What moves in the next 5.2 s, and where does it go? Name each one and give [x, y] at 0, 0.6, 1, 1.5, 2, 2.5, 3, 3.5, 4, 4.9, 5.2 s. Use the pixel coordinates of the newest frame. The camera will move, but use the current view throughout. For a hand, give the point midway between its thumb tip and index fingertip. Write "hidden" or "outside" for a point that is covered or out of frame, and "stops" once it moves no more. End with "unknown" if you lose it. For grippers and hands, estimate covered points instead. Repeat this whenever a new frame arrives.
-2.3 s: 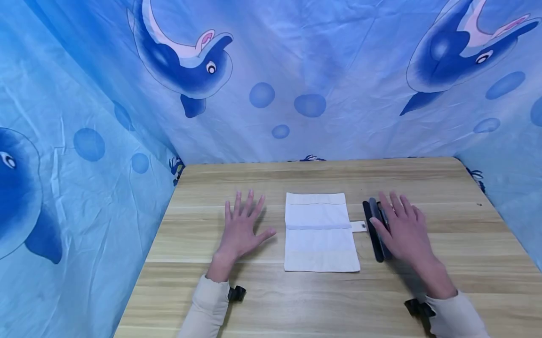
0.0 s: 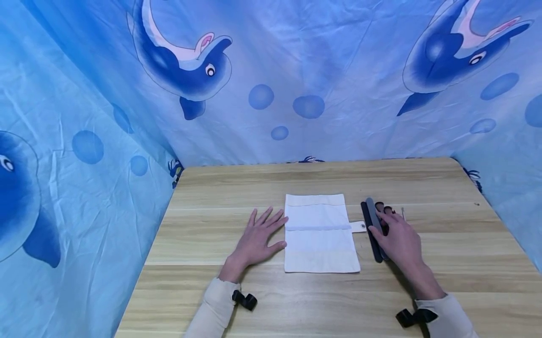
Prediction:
gray nail file: [377, 223] [374, 220] [367, 222] [343, 210] [316, 194] [300, 188] [300, 191] [299, 196] [297, 200] [292, 211] [292, 215]
right hand: [374, 221] [375, 218] [366, 218] [341, 198] [314, 177] [299, 171] [300, 179] [299, 182] [297, 185] [288, 194] [287, 197]

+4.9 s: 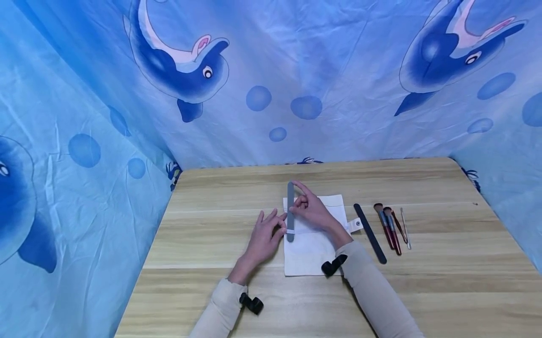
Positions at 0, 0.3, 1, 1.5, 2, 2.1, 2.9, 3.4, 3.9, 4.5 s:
gray nail file: [290, 212] [290, 216] [292, 219] [291, 220] [291, 226] [291, 226] [291, 227] [291, 229] stops
left hand: [282, 232] [282, 232] [284, 256] [285, 263] [285, 260] [285, 260] [286, 259] [285, 257] [285, 258] [278, 240]

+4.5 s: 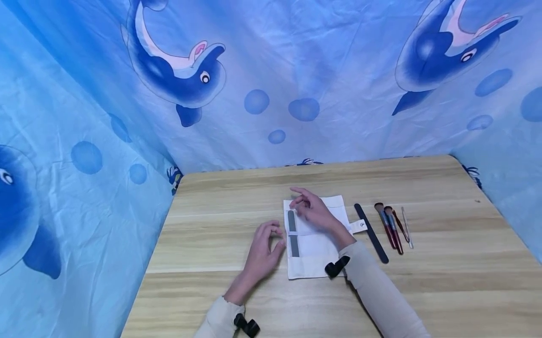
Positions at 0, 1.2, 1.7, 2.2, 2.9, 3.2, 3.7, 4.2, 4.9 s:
left hand: [279, 241] [275, 223] [278, 219] [284, 223] [288, 227] stops
right hand: [288, 197] [344, 195] [374, 196] [367, 205] [362, 209] [361, 213] [362, 219] [364, 219] [369, 215]

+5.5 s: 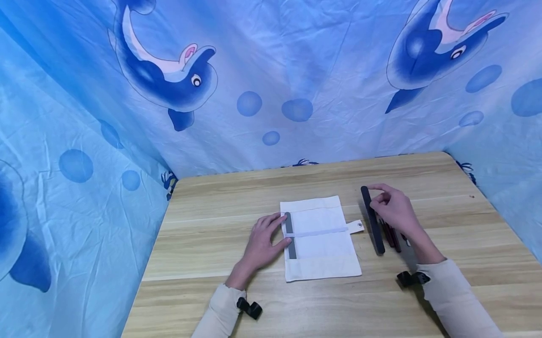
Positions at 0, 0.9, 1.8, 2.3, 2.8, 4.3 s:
black nail file: [373, 220] [337, 205] [309, 196] [308, 197] [304, 205] [303, 229]
right hand: [368, 195] [337, 178] [309, 172] [309, 174] [305, 182] [297, 207]

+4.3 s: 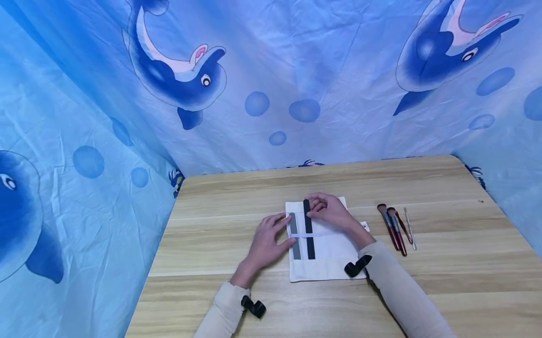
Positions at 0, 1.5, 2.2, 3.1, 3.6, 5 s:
right hand: [303, 208] [303, 206] [302, 201] [339, 194] [363, 197] [387, 205]

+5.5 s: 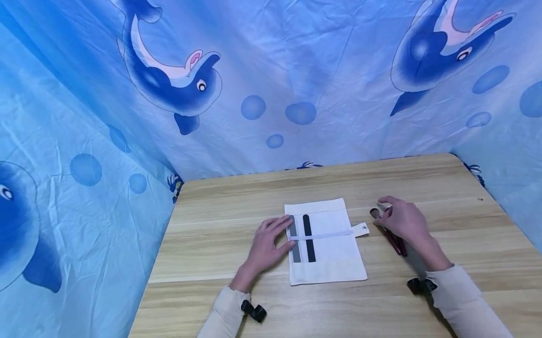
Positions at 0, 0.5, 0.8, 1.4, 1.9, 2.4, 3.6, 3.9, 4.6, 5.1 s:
red-handled makeup brush: [386, 231] [385, 231] [387, 224] [377, 217] [365, 211] [346, 208] [321, 212] [321, 217] [320, 220] [320, 230]
right hand: [376, 213] [374, 214] [376, 203] [371, 196] [362, 190] [344, 187] [319, 194] [318, 198] [316, 200] [313, 209]

